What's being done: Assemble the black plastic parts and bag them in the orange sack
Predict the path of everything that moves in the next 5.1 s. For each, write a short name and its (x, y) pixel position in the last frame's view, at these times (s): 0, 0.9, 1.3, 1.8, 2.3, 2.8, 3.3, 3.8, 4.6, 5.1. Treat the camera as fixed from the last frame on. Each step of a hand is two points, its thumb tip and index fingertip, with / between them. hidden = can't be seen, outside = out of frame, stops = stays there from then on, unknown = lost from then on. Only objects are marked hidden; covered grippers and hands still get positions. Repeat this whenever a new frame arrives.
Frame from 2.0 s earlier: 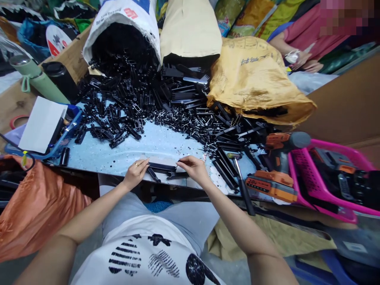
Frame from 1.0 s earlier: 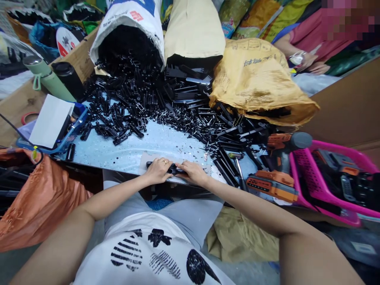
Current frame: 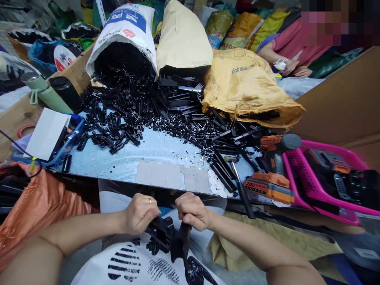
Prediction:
black folding plastic assembly: (171, 236) (163, 179) (165, 198) (174, 240) (163, 137) (154, 137) stops
black plastic channel piece: (221, 177) (221, 177) (221, 177) (221, 177) (220, 169) (173, 170) (164, 170) (167, 164) (159, 162) (162, 176)
short black plastic lever: hidden hidden hidden hidden hidden (128, 139) (148, 160) (156, 164) (156, 161) (150, 168)
left hand: (157, 207)/(155, 217) (159, 170)/(151, 172) (156, 196)/(147, 194) (158, 245)/(178, 220) (166, 143)/(162, 134) (133, 143)/(137, 143) (152, 162)/(152, 158) (156, 168)/(159, 158) (153, 163)/(155, 156) (163, 178)/(168, 174)
right hand: (184, 216)/(184, 219) (173, 177)/(180, 179) (176, 208)/(181, 204) (195, 233)/(173, 208) (216, 171)/(220, 173) (176, 172)/(178, 163) (165, 175)/(164, 164) (163, 167)/(160, 154) (160, 167)/(159, 154) (221, 131)/(241, 127)

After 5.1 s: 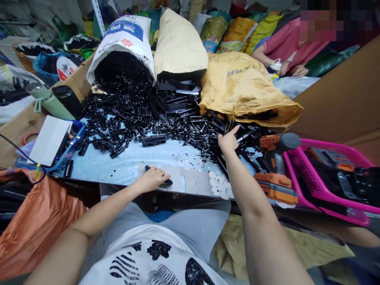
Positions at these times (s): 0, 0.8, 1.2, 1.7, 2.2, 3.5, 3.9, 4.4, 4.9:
black plastic channel piece: (161, 178) (151, 173) (150, 173) (149, 173) (149, 173) (161, 169) stops
short black plastic lever: (150, 170) (141, 172) (140, 173) (139, 173) (138, 173) (154, 176) (153, 176) (155, 178) (152, 175)
long black forked plastic strip: (229, 133) (171, 182) (171, 179) (171, 177) (170, 175) (184, 181) stops
left hand: (163, 180)/(168, 176) (169, 187)/(165, 171) (168, 184)/(164, 171) (166, 183)/(163, 170) (166, 180)/(163, 169) (152, 156)/(150, 157) (147, 165)/(144, 166) (148, 166)/(146, 165) (137, 192)/(139, 178)
right hand: (219, 132)/(239, 127) (175, 183)/(179, 180) (176, 180)/(177, 176) (175, 178)/(176, 174) (175, 175)/(175, 172) (198, 147)/(194, 146) (189, 152)/(187, 152) (174, 144)/(171, 142) (181, 164)/(180, 163)

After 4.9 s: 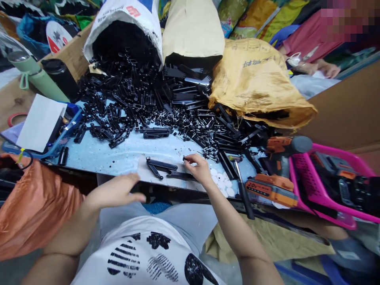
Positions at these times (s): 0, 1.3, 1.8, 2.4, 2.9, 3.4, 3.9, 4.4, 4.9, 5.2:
long black forked plastic strip: (183, 177) (187, 178) (187, 177) (190, 180) (185, 176) (184, 176) (182, 170) (188, 169) stops
small hammer with black grip: (241, 184) (241, 184) (241, 184) (241, 184) (241, 184) (241, 184) (241, 184) (245, 183) (241, 180) (203, 189)
left hand: (140, 189)/(140, 173) (169, 178)/(167, 170) (156, 173)/(152, 177) (156, 170)/(154, 173) (175, 179)/(174, 165) (176, 182)/(172, 166) (176, 176)/(172, 162) (174, 174)/(174, 160) (173, 186)/(169, 165) (173, 187)/(169, 165)
right hand: (186, 161)/(184, 159) (177, 175)/(175, 164) (154, 166)/(147, 158) (157, 175)/(154, 167) (178, 178)/(184, 171) (181, 178)/(183, 170) (180, 175)/(175, 165) (240, 183)/(246, 176) (238, 180)/(236, 183) (207, 185)/(206, 193)

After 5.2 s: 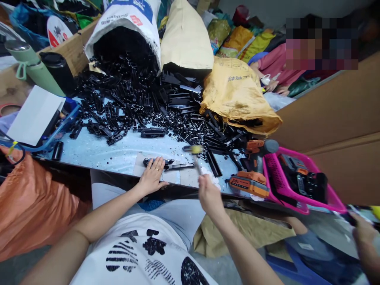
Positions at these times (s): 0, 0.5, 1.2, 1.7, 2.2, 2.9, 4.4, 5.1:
black plastic channel piece: (159, 162) (159, 162) (159, 160) (176, 229) (181, 188) (154, 139) stops
short black plastic lever: (147, 164) (147, 163) (155, 189) (167, 234) hidden hidden hidden hidden
long black forked plastic strip: (180, 166) (181, 166) (176, 164) (200, 234) (189, 189) hidden hidden hidden
small hammer with black grip: (201, 176) (202, 175) (227, 171) stops
black plastic channel piece: hidden hidden hidden hidden hidden (185, 139) (167, 158) (171, 158)
short black plastic lever: hidden hidden hidden hidden hidden (121, 114) (151, 159) (162, 159)
left hand: (169, 182)/(165, 161) (167, 179)/(165, 162) (164, 156)/(157, 158) (169, 214)/(163, 213) (177, 203)/(183, 171) (134, 116)/(126, 114) (153, 162)/(153, 154) (164, 160)/(167, 152)
right hand: (201, 176)/(199, 184) (202, 175)/(202, 182) (176, 166)/(183, 164) (213, 231)/(198, 222) (179, 165)/(177, 155) (185, 141)/(189, 130) (166, 160)/(165, 151) (169, 162)/(166, 149)

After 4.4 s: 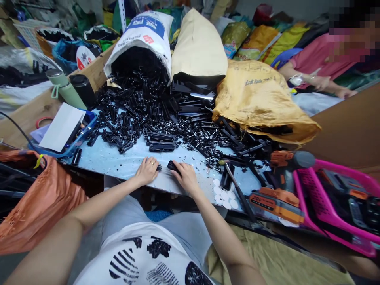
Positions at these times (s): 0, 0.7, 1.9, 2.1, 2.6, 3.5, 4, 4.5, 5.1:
small hammer with black grip: (236, 187) (236, 187) (236, 187) (236, 187) (236, 187) (236, 187) (236, 187) (236, 184) (197, 193)
black plastic channel piece: (174, 167) (177, 168) (165, 174) (165, 173) (162, 173) (158, 172) (160, 165) stops
short black plastic lever: (158, 167) (167, 168) hidden hidden (149, 172) (147, 172) (151, 162) stops
long black forked plastic strip: hidden hidden (246, 131) (233, 133) (186, 181) (182, 183) (186, 170) (184, 170) (181, 170)
left hand: (160, 170)/(160, 162) (169, 170)/(173, 162) (163, 174)/(166, 170) (171, 173)/(171, 161) (179, 173)/(177, 171) (175, 188)/(172, 170) (190, 166)/(188, 156) (206, 202)/(203, 177) (200, 198)/(199, 178)
right hand: (173, 170)/(172, 160) (174, 172)/(172, 158) (232, 133)/(235, 135) (221, 138)/(228, 138) (187, 186)/(189, 182) (183, 184)/(187, 181) (183, 173)/(184, 171) (235, 186)/(240, 190) (198, 193)/(196, 201)

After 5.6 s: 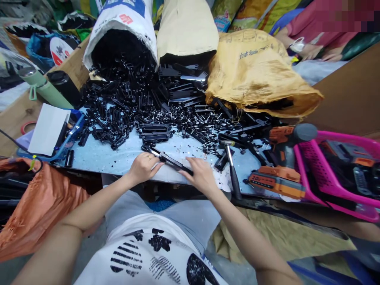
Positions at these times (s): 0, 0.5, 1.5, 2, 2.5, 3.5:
black plastic channel piece: (153, 152) (153, 162) (153, 161) (167, 166) (165, 165) (159, 166)
short black plastic lever: (147, 149) (141, 162) (141, 161) (155, 175) (154, 172) (152, 165)
long black forked plastic strip: (177, 164) (174, 168) (175, 163) (188, 173) stops
left hand: (162, 162)/(159, 159) (167, 173)/(164, 159) (172, 172)/(165, 160) (187, 135)/(189, 137) (148, 155)/(150, 153) (157, 173)/(151, 175)
right hand: (186, 169)/(190, 161) (176, 171)/(180, 166) (177, 166)/(181, 162) (200, 160)/(200, 155) (200, 152)/(200, 149) (156, 168)/(151, 158)

